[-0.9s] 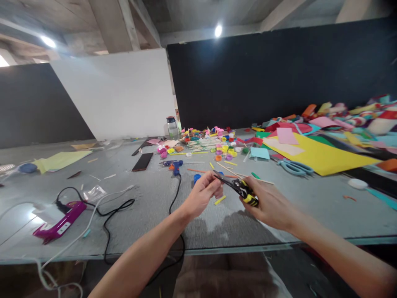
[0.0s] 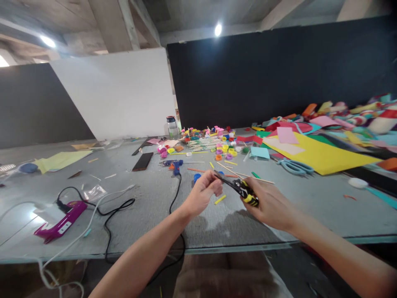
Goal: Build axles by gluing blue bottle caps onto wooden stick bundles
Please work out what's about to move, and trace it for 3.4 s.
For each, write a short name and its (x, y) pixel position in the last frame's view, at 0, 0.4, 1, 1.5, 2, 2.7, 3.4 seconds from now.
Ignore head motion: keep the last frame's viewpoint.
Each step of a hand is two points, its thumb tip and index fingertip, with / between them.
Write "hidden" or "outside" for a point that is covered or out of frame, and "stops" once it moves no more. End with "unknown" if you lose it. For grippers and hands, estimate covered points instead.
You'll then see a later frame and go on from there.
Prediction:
black and yellow pliers: (245, 192) (244, 190) (277, 172) (282, 175) (295, 178) stops
short yellow straw piece: (220, 199) (220, 199) (223, 199) (223, 194) (223, 188) (225, 194) hidden
left hand: (223, 179)/(219, 183) (222, 175)/(216, 182) (225, 195)/(224, 198) (226, 198)/(223, 201) (228, 188)/(223, 192) (227, 197)/(225, 202) (223, 188)/(224, 190)
right hand: (245, 197)/(243, 190) (243, 194)/(242, 188) (268, 176)/(281, 175) (261, 169)/(261, 167) (223, 187)/(226, 191) (220, 194)/(226, 195) (233, 158)/(235, 156)

